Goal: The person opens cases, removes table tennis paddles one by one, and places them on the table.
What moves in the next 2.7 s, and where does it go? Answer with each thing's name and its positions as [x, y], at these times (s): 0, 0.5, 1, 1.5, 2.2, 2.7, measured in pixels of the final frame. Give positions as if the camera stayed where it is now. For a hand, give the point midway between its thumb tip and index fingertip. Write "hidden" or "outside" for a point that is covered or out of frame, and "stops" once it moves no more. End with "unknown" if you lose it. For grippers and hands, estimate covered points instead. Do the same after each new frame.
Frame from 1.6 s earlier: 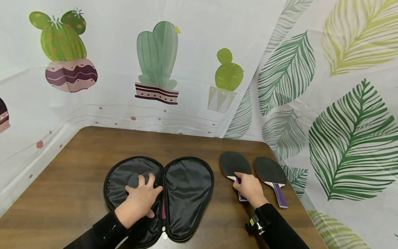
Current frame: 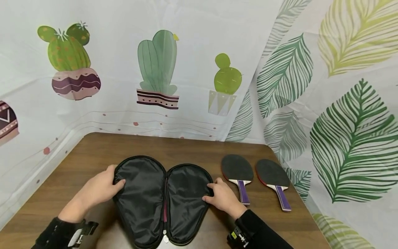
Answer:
maroon paddle case with black lining: [163, 199] [180, 200] [185, 200] [187, 201] [185, 201] [182, 201]
left hand: [121, 173] [165, 169] [193, 175] [200, 184] [180, 200] [170, 210]
right hand: [202, 192] [202, 192] [206, 186] [209, 187] [199, 190] [189, 197]

